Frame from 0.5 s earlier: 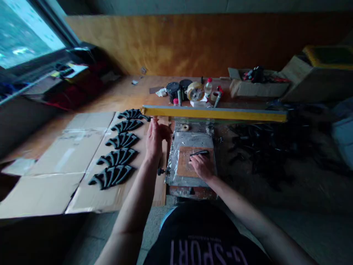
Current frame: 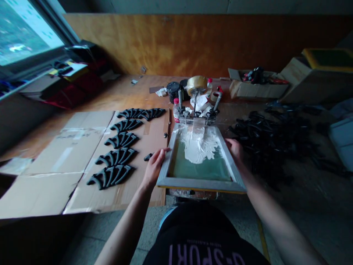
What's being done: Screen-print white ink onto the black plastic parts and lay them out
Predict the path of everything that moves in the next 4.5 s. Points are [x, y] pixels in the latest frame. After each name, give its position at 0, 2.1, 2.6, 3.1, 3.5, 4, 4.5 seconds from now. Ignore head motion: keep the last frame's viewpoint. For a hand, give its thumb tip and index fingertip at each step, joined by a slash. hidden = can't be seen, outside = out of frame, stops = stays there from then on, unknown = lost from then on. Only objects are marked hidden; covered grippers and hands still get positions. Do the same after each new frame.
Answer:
screen-printing frame with yellow edge: [200, 156] [219, 117] [219, 117] [201, 157] [196, 158] stops
ink-covered squeegee: [199, 128] [199, 128] [199, 128] [199, 128] [194, 138] [201, 163] [196, 144]
left hand: [165, 151]/[169, 149] [153, 159]/[157, 166] unknown
right hand: [222, 138]/[221, 135] [225, 157]/[219, 154] [212, 154]/[208, 150] [220, 144]/[215, 141] [196, 142]/[194, 136] [203, 162]/[199, 165] [196, 150]/[191, 143]

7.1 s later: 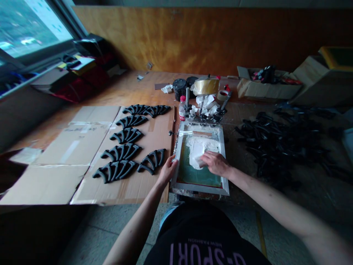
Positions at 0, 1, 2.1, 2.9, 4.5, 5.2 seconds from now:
screen-printing frame with yellow edge: [200, 158] [220, 125] [203, 117] [204, 157] [221, 126] [212, 117]
ink-covered squeegee: [203, 160] [208, 109] stops
black plastic handle: hidden [206, 158] [142, 173] [142, 176] [142, 176] [141, 169]
black plastic handle: hidden hidden [248, 142] hidden [204, 158] [139, 175]
left hand: [177, 160]/[176, 157] [166, 120]/[175, 118] [147, 170]/[148, 181] [170, 148]/[175, 147] [167, 118]/[176, 119] [159, 165]/[153, 160]
right hand: [207, 159]/[203, 160] [233, 124]/[232, 123] [250, 151]/[247, 151] unknown

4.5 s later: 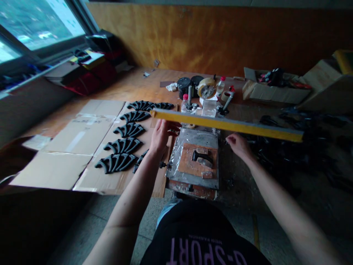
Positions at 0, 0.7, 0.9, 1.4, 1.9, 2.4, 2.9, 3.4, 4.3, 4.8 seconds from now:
screen-printing frame with yellow edge: [221, 126] [213, 117] stops
black plastic handle: [149, 155] [149, 155] [149, 155] [150, 152] [143, 136] [153, 119] [156, 117] stops
black plastic handle: hidden [145, 157] [146, 158] [146, 156] [139, 141] [148, 122] [152, 118] stops
black plastic handle: [137, 166] [140, 163] [140, 163] [140, 161] [129, 144] [140, 124] [146, 119] stops
black plastic handle: [202, 157] [138, 168] [138, 169] [138, 167] [132, 150] [143, 131] [146, 124] hidden hidden hidden
black plastic handle: [155, 152] [155, 152] [155, 152] [156, 150] [150, 134] [160, 119] stops
black plastic handle: [163, 151] [163, 151] [163, 151] [163, 149] [161, 135] [168, 121] [167, 118] stops
black plastic handle: hidden [202, 156] [201, 156] [202, 154] [202, 154] [202, 154] [201, 156] [199, 157] [156, 147] [158, 152]
left hand: [166, 114]/[175, 115] [158, 160]/[152, 155] [161, 161]/[154, 155] [158, 162]/[154, 156] [154, 147]/[150, 141] [159, 131]/[157, 124] [158, 122]/[159, 120] [162, 140]/[163, 136] [164, 149]/[162, 155] unknown
right hand: [226, 137]/[227, 139] [204, 162]/[207, 157] [205, 161]/[207, 156] [159, 160]/[159, 157] [152, 153]/[153, 142] [156, 133]/[159, 126] [158, 126]/[159, 124] [201, 150]/[202, 149] [315, 194]/[315, 197] [255, 160]/[269, 159]

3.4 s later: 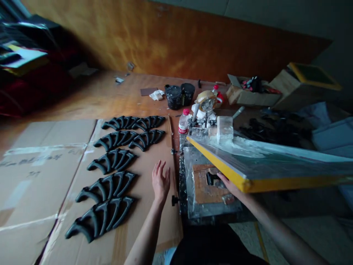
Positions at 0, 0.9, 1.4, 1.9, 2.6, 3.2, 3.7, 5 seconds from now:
screen-printing frame with yellow edge: [265, 162] [265, 162] [265, 162] [265, 162] [297, 167] [221, 184] [222, 184] [323, 173]
ink-covered squeegee: [224, 129] [224, 129] [224, 129] [224, 129] [224, 129] [217, 157] [222, 176] [214, 119]
black plastic handle: [214, 178] [164, 181] [165, 185] [166, 188] stops
black plastic handle: hidden hidden hidden [251, 167] [218, 181] hidden hidden [161, 195]
left hand: [168, 169]/[166, 163] [175, 182]/[172, 189] unknown
right hand: [218, 173]/[217, 170] [315, 189]/[311, 189] [260, 166]/[270, 162] [249, 169]/[247, 163] [215, 182]/[209, 181] [218, 161]/[216, 156] [228, 184]/[224, 186] [238, 165]/[237, 164]

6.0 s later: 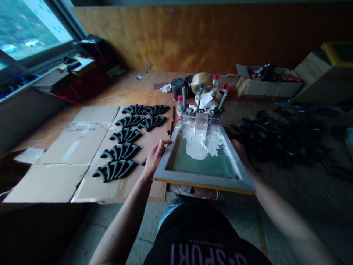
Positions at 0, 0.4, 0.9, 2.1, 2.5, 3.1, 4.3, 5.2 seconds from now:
screen-printing frame with yellow edge: [202, 155] [197, 156] [198, 156] [215, 114] [215, 114] [201, 157] [200, 157] [214, 114]
ink-covered squeegee: [201, 124] [199, 143] [200, 162] [201, 105] [201, 105] [201, 105] [200, 128] [201, 104]
black plastic handle: hidden hidden hidden [239, 155] [244, 155] hidden hidden [144, 173]
left hand: [164, 141]/[172, 142] [176, 159]/[173, 154] [175, 158]/[173, 154] [152, 167]/[156, 173] [154, 160]/[152, 171] [164, 147]/[171, 146] [167, 151]/[170, 148] [152, 170]/[159, 174]
right hand: [226, 141]/[222, 137] [200, 148]/[198, 148] [201, 161]/[197, 162] [233, 156]/[237, 152] [242, 156]/[240, 150] [223, 147]/[220, 148] [204, 125]/[204, 113] [225, 153]/[217, 150]

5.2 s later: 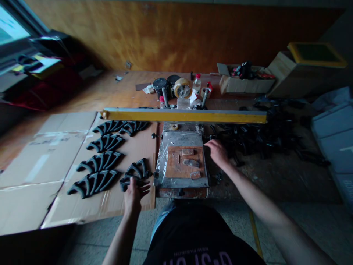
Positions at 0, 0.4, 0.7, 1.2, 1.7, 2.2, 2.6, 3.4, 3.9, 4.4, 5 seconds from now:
screen-printing frame with yellow edge: [184, 116] [184, 116] [193, 115] [182, 158] [182, 159] [181, 161] [192, 117] stops
ink-covered squeegee: [184, 105] [184, 114] [185, 122] [186, 135] [186, 155] [182, 128] hidden hidden hidden hidden hidden
black plastic handle: [143, 166] [143, 166] [143, 166] [143, 166] [143, 166] [143, 166] [143, 166] [143, 166] [143, 166] [143, 167] [145, 158]
black plastic handle: [136, 169] [136, 169] [136, 169] [136, 169] [136, 169] [136, 169] [136, 169] [136, 169] [136, 169] [134, 170] [138, 162]
black plastic handle: [131, 175] [131, 175] [131, 175] [131, 175] [131, 175] [131, 175] [131, 175] [131, 175] [131, 175] [131, 175] [131, 168]
black plastic handle: [126, 183] [126, 184] [125, 184] [125, 185] [125, 185] [125, 185] [125, 185] [125, 185] [125, 185] [125, 185] [123, 174]
black plastic handle: hidden [215, 143] [184, 157] hidden hidden hidden [186, 157] [149, 179] [124, 195] [125, 195] [123, 182]
black plastic handle: hidden hidden hidden hidden hidden hidden hidden [217, 147] [184, 157] [187, 154] [187, 154]
right hand: [210, 151]/[203, 149] [219, 148]/[212, 142] [185, 160]/[180, 159] [189, 138]/[189, 129] [190, 159]/[186, 160] [192, 123]/[191, 112] [191, 158]/[193, 157] [216, 150]/[217, 146] [186, 158]/[182, 158] [143, 168]/[142, 167] [144, 161]/[144, 160]

